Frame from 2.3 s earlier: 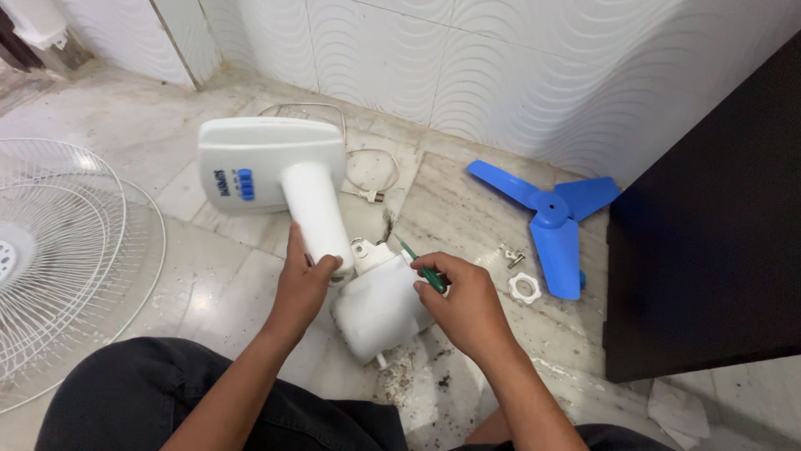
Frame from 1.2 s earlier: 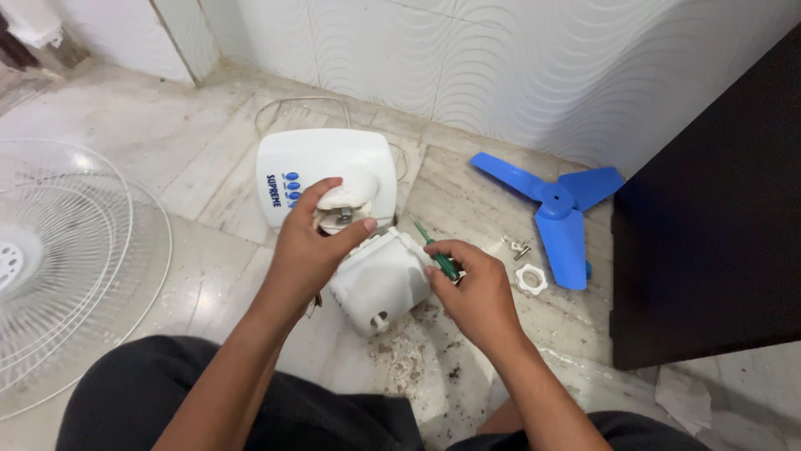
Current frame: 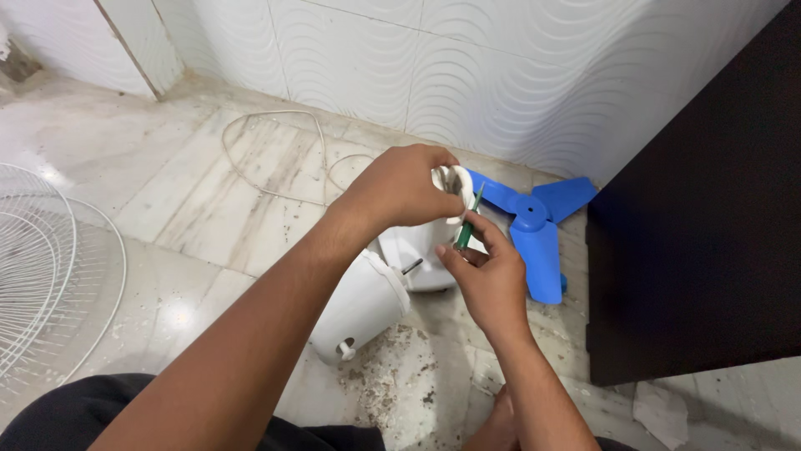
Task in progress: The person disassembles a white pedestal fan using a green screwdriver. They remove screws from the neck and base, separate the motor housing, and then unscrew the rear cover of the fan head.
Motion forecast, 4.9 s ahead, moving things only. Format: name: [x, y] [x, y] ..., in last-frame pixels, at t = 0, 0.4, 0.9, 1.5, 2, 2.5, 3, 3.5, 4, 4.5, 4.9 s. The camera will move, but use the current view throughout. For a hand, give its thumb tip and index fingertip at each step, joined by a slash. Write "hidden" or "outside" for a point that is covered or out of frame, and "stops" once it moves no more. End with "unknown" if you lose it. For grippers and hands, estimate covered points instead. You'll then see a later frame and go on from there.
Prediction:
white fan base with stand: [423, 244] [433, 242] [437, 229] stops
white fan motor housing: [363, 307] [363, 307] [363, 307] [363, 307] [363, 307] [330, 279] [308, 235] [203, 121] [170, 121] [190, 132] [214, 166]
green screwdriver: [468, 225] [469, 220] [460, 239] [424, 332] [417, 330] [422, 323] [426, 316] stops
left hand: [451, 208]/[450, 171] [460, 184]/[460, 138] [436, 269]/[453, 238] [413, 355]/[414, 337] [419, 340]/[420, 309] [355, 314]/[334, 256] [331, 297]/[315, 220] [235, 188]/[178, 109] [202, 157]/[133, 120] [207, 168]/[134, 134] [220, 181]/[141, 134]
right hand: [440, 248]/[463, 213] [454, 247]/[464, 220] [442, 258]/[467, 239] [416, 335]/[426, 343] [415, 292]/[428, 314] [372, 269]/[389, 292] [333, 237]/[360, 246] [198, 144]/[277, 124] [158, 154]/[195, 97] [158, 156]/[200, 103] [228, 183]/[243, 115]

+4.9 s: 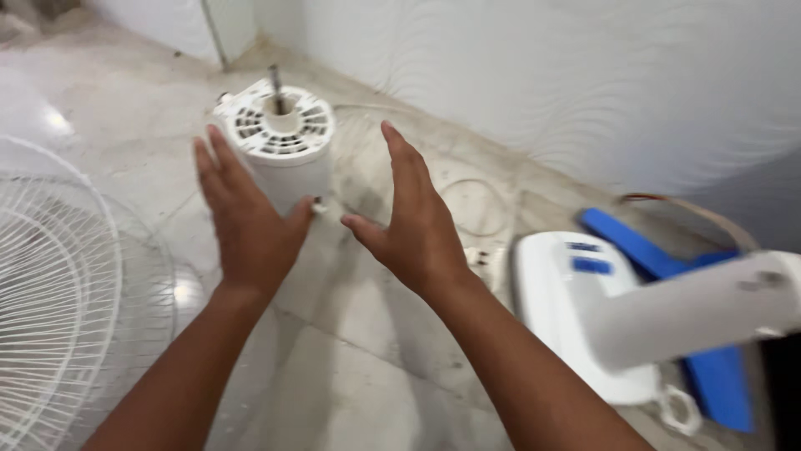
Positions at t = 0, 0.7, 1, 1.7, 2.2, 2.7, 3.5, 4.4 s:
white fan base with stand: [613, 319] [613, 319] [615, 349] [723, 403] outside outside [547, 422] [661, 296]
left hand: [310, 203]/[205, 131] [728, 318]/[690, 223] outside outside unknown
right hand: [344, 223]/[388, 121] [758, 358]/outside [693, 316]/[745, 269] outside outside outside outside outside

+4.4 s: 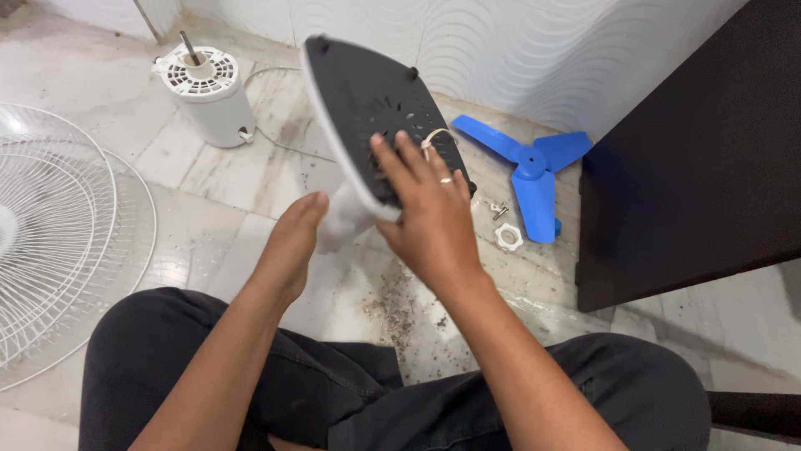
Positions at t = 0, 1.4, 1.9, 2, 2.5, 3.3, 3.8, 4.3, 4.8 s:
white fan base with stand: [373, 132] [353, 179] stops
green screwdriver: [439, 248] [439, 248] [439, 248] [439, 248] [440, 253] [442, 260] [449, 246] [424, 206] [358, 226]
left hand: [322, 194]/[324, 191] [327, 214]/[323, 190] [324, 216]/[314, 189] [324, 216]/[314, 189] [335, 216]/[312, 177] [440, 273]/[436, 257] [438, 262]/[440, 252] [413, 236]/[414, 219] [300, 213]/[291, 192]
right hand: [377, 223]/[373, 140] [374, 259]/[342, 220] [381, 265]/[362, 223] [384, 263]/[367, 223] [414, 235]/[414, 212] [442, 259]/[449, 261] [444, 247]/[448, 249] [418, 215]/[418, 203] [359, 229]/[359, 209]

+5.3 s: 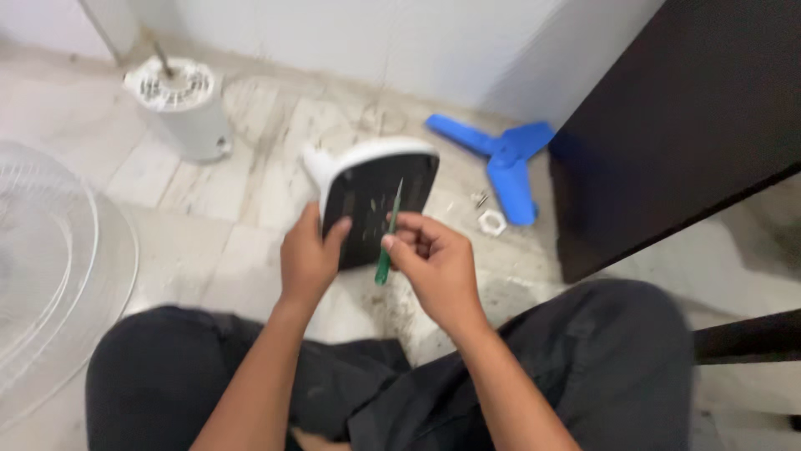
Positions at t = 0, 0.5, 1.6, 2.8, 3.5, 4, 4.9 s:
white fan base with stand: [373, 200] [415, 291] [459, 306] [436, 296] [445, 314] [442, 326] [448, 332]
green screwdriver: [388, 238] [414, 254] [450, 184] [434, 192] [444, 194] [434, 173] [461, 196]
left hand: [348, 220]/[332, 216] [376, 267]/[363, 284] [386, 262]/[299, 173] [378, 210]/[361, 177] [389, 216]/[372, 190] [407, 220]/[379, 193] [421, 220]/[389, 193]
right hand: [389, 238]/[390, 216] [412, 228]/[408, 197] [435, 169]/[399, 166] [397, 183]/[394, 183] [406, 190]/[408, 188] [396, 184]/[405, 190] [404, 204]/[413, 204]

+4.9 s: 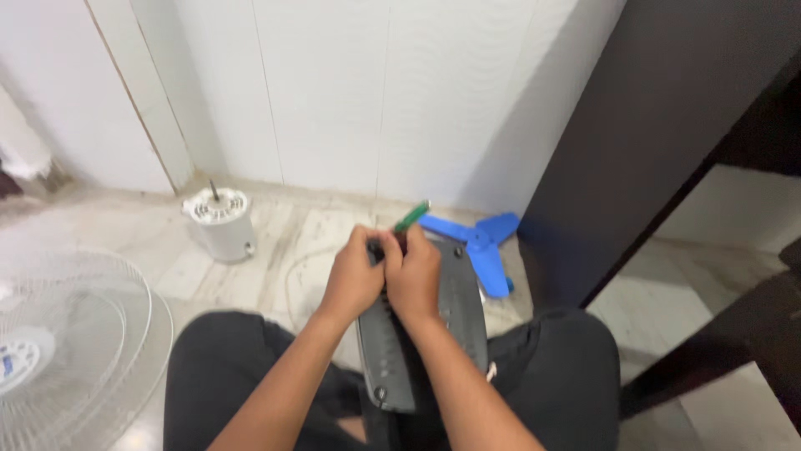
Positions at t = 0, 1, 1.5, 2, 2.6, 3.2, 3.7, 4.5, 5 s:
green screwdriver: [407, 220] [403, 226] [413, 227] [404, 219] [402, 228] [391, 234] [381, 237] [397, 229] [399, 232]
left hand: [397, 248]/[379, 236] [391, 252]/[370, 241] [389, 250]/[378, 240] [380, 248]/[373, 251] [389, 254]/[372, 232] [383, 249]/[369, 239] [376, 245]/[370, 247] [382, 245]/[369, 237] [383, 247]/[376, 241]

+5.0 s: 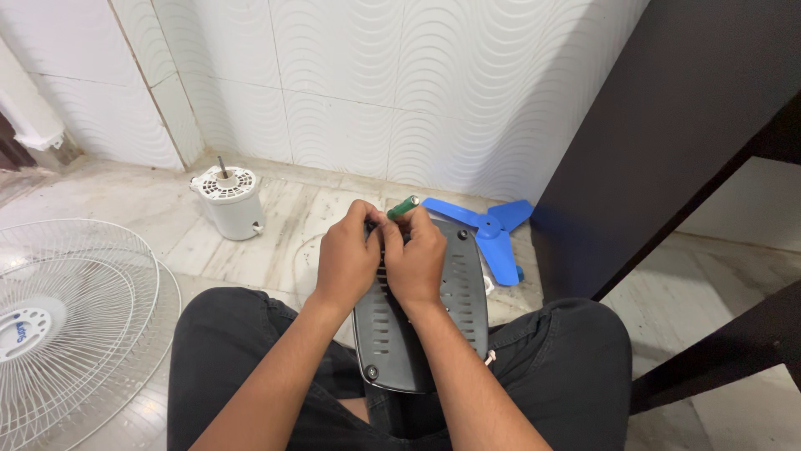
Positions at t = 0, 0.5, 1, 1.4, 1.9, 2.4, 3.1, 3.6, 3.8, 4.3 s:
white fan base with stand: [421, 304] [420, 304] [421, 305] [415, 306] [415, 309] [417, 310] [416, 313] [415, 319] [423, 316] [436, 327]
green screwdriver: [399, 209] [396, 208] [399, 206] [397, 209] [414, 212] [406, 217] [396, 196] [397, 194] [394, 199] [410, 197]
left hand: [382, 225]/[375, 218] [385, 225]/[369, 209] [379, 222]/[375, 219] [374, 222]/[371, 222] [387, 223]/[374, 202] [399, 224]/[380, 206] [391, 229]/[373, 213] [386, 223]/[378, 220] [401, 240]/[396, 217] [410, 259]/[400, 240]
right hand: [386, 217]/[395, 220] [384, 218]/[385, 215] [383, 215]/[386, 212] [388, 210]/[402, 203] [410, 207]/[419, 207] [404, 216]/[411, 208] [383, 197]/[395, 186] [382, 198]/[396, 193] [380, 200]/[397, 193] [396, 205]/[410, 201]

